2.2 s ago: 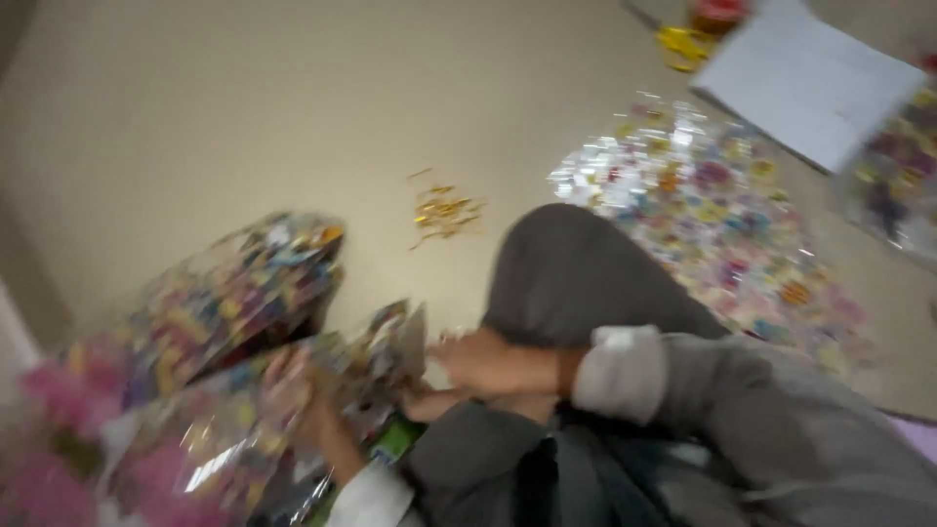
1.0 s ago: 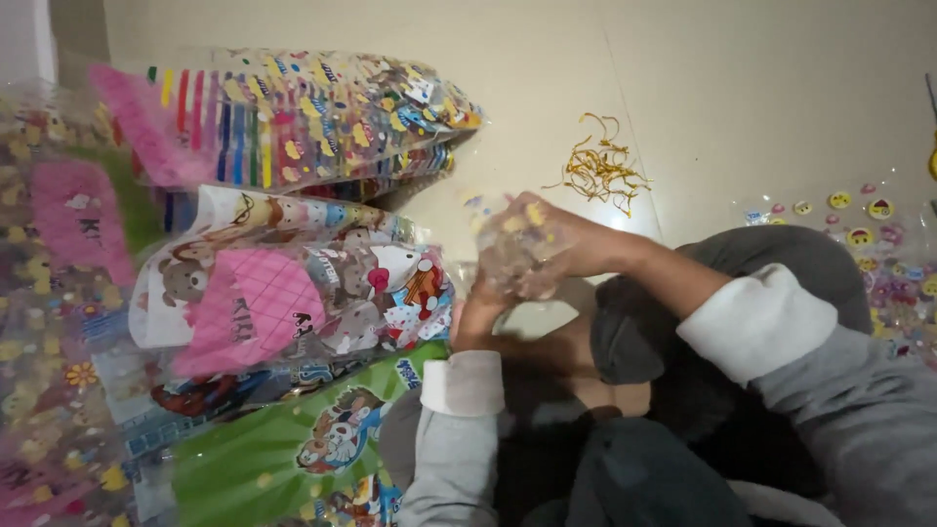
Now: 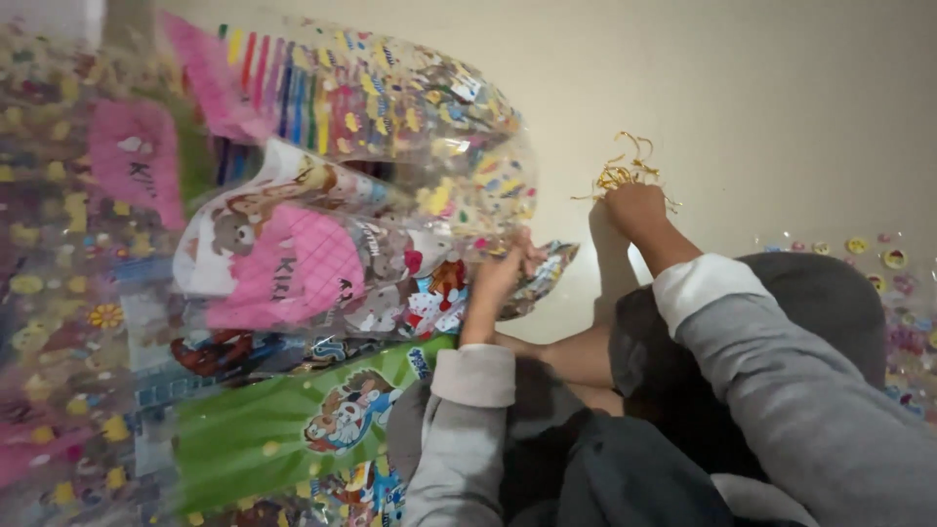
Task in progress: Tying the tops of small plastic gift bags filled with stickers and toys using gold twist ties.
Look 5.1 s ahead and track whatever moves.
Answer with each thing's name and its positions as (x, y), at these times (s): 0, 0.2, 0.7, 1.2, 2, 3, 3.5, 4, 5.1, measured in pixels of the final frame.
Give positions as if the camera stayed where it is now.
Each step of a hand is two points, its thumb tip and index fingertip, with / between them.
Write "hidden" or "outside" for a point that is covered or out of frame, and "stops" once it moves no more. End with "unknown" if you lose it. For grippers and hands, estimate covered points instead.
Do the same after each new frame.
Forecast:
clear patterned gift bag filled with toys: (505, 234) (511, 233) (526, 221) (528, 214) (523, 223) (520, 214) (513, 222) (511, 221) (504, 215)
gold twist tie: hidden hidden (591, 192) (581, 155) (587, 163) hidden hidden hidden hidden
left hand: (535, 229)/(536, 252) (550, 239)/(543, 263) (549, 241)/(549, 241) (555, 247)/(554, 273) (505, 219)/(486, 204) (437, 240)/(445, 236) (398, 250)/(412, 251) (474, 258)/(460, 243) (496, 247)/(457, 214)
right hand: (619, 206)/(622, 212) (616, 209)/(619, 214) (585, 197)/(589, 190) (591, 152)/(569, 139) (596, 177)/(571, 146) (607, 168)/(609, 168) (608, 148)/(610, 170) (581, 180)/(573, 163) (564, 234)/(563, 215)

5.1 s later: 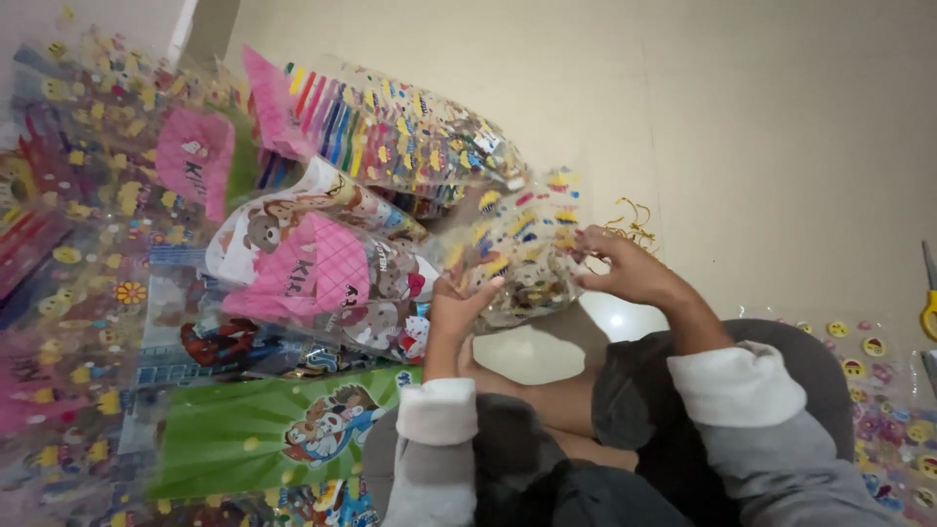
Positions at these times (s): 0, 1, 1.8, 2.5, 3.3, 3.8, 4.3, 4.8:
clear patterned gift bag filled with toys: (520, 256) (541, 270) (531, 285) (517, 269) (510, 265) (513, 270) (509, 274) (518, 269)
gold twist tie: hidden hidden hidden hidden (549, 233) (548, 244) (542, 265) (553, 276)
left hand: (509, 285)/(475, 248) (535, 239)/(521, 235) (552, 218)/(558, 208) (494, 235)/(498, 138) (509, 283)/(484, 251) (512, 265)/(506, 259) (511, 296)/(498, 275) (510, 294)/(508, 278)
right hand: (574, 281)/(575, 263) (566, 269)/(572, 261) (541, 270)/(534, 247) (544, 258)/(551, 263) (539, 269)/(546, 249) (533, 278)/(533, 257) (529, 284)/(530, 265) (535, 282)/(536, 271)

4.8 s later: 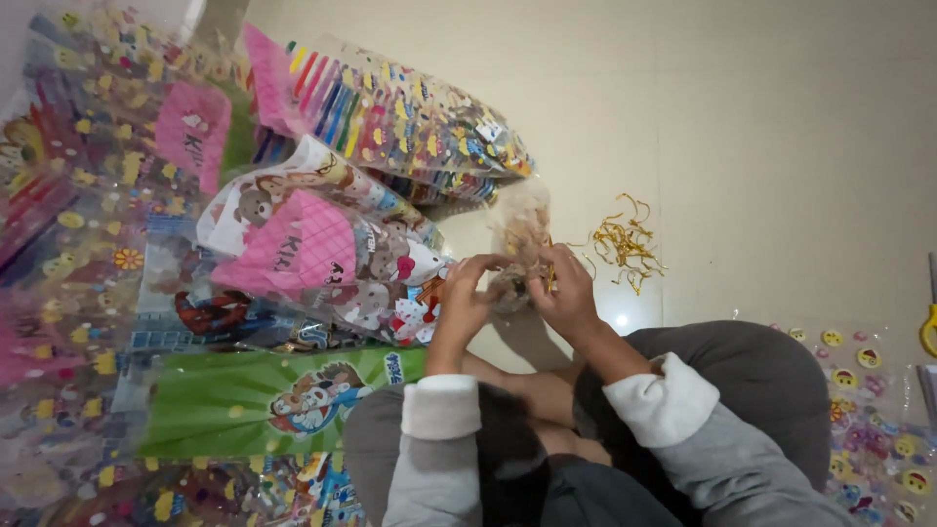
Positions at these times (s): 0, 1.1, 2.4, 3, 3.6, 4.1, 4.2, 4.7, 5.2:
clear patterned gift bag filled with toys: (515, 256) (485, 271) (537, 303) (509, 293) (540, 300) (533, 298) (532, 300) (540, 280) (532, 299)
gold twist tie: (549, 263) (534, 269) hidden hidden (514, 274) (511, 257) (524, 249) (546, 256) (570, 265)
left hand: (506, 281)/(505, 265) (533, 289)/(534, 280) (512, 318)/(514, 306) (530, 315)/(509, 305) (523, 325)/(519, 311) (527, 311)/(529, 312) (516, 310)/(521, 306) (541, 310)/(516, 282) (535, 331)/(489, 257)
right hand: (531, 269)/(533, 258) (514, 292)/(514, 266) (543, 283)/(539, 285) (529, 282)/(527, 293) (526, 294)/(519, 286) (519, 298)/(511, 273) (529, 288)/(522, 268) (537, 311)/(542, 292) (558, 308)/(569, 292)

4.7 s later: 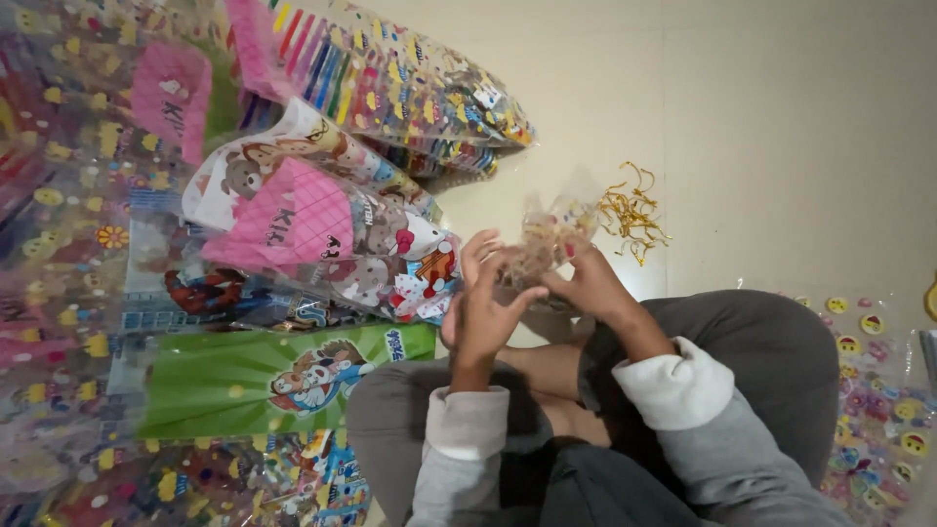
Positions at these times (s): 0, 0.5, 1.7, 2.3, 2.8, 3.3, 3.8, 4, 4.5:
clear patterned gift bag filled with toys: (542, 256) (533, 276) (519, 223) (529, 237) (523, 235) (541, 237) (530, 251) (528, 249) (524, 235)
gold twist tie: (547, 232) (572, 241) hidden hidden hidden hidden hidden hidden hidden
left hand: (543, 287)/(517, 259) (535, 309)/(488, 233) (540, 235)/(512, 220) (551, 250)/(520, 231) (536, 241)/(496, 235) (540, 264)/(522, 224) (550, 264)/(495, 215) (535, 269)/(514, 240) (564, 273)/(497, 228)
right hand: (537, 288)/(543, 269) (560, 286)/(571, 269) (549, 263)/(550, 250) (555, 262)/(560, 250) (532, 289)/(535, 263) (530, 278)/(552, 246) (553, 265)/(556, 254) (550, 265)/(553, 255) (540, 297)/(538, 260)

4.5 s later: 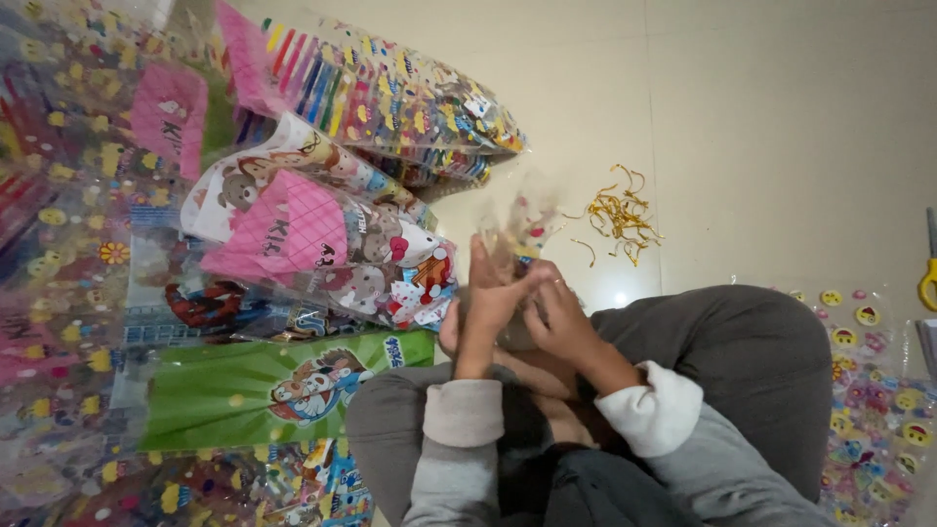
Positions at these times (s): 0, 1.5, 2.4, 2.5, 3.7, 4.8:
clear patterned gift bag filled with toys: (515, 240) (516, 262) (511, 230) (509, 231) (526, 226) (510, 234)
gold twist tie: hidden hidden (532, 244) (532, 242) (536, 257) (510, 264)
left hand: (555, 275)/(489, 234) (506, 289)/(491, 277) (530, 247)/(496, 244) (530, 250)/(502, 244) (536, 255)/(510, 241) (501, 256)/(502, 263)
right hand: (533, 300)/(529, 264) (561, 258)/(546, 222) (536, 256)/(536, 250) (534, 256)/(534, 250) (531, 272)/(525, 271) (519, 268)/(517, 256)

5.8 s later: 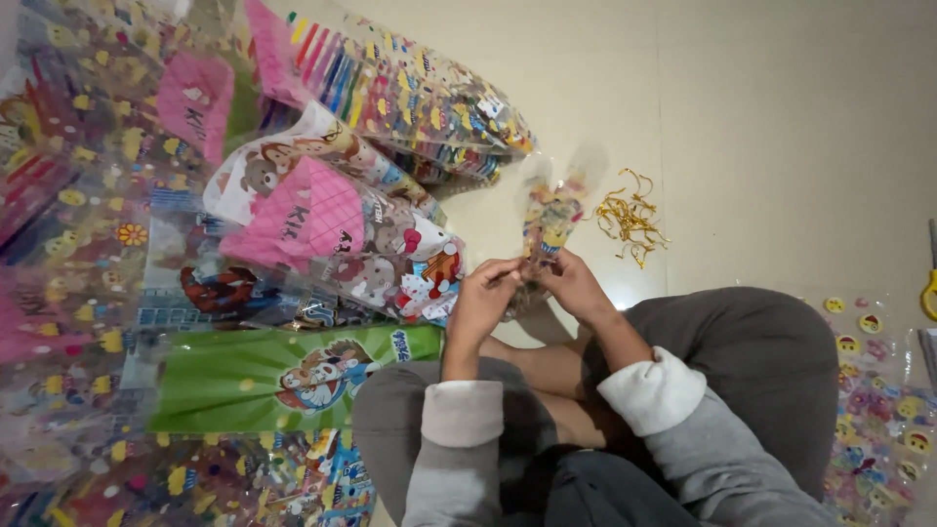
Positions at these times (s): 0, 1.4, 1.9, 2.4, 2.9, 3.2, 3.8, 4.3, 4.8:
clear patterned gift bag filled with toys: (545, 240) (563, 256) (559, 239) (565, 238) (562, 231) (546, 224) (549, 228) (536, 235) (538, 237)
gold twist tie: (529, 265) (520, 275) (527, 270) (534, 252) (533, 246) (532, 248) (529, 252) (523, 252) (521, 253)
left hand: (520, 277)/(521, 267) (514, 271)/(515, 278) (520, 277)/(517, 279) (523, 276)/(524, 268) (520, 269)/(526, 270) (519, 260)/(520, 263) (510, 246)/(516, 251) (518, 261)/(517, 249) (516, 257)/(515, 254)
right hand: (525, 274)/(529, 267) (525, 277)/(524, 265) (524, 272)/(527, 277) (540, 265)/(545, 246) (530, 267)/(536, 252) (529, 263)/(533, 249) (528, 265)/(528, 252) (523, 257)/(526, 263) (523, 258)/(525, 272)

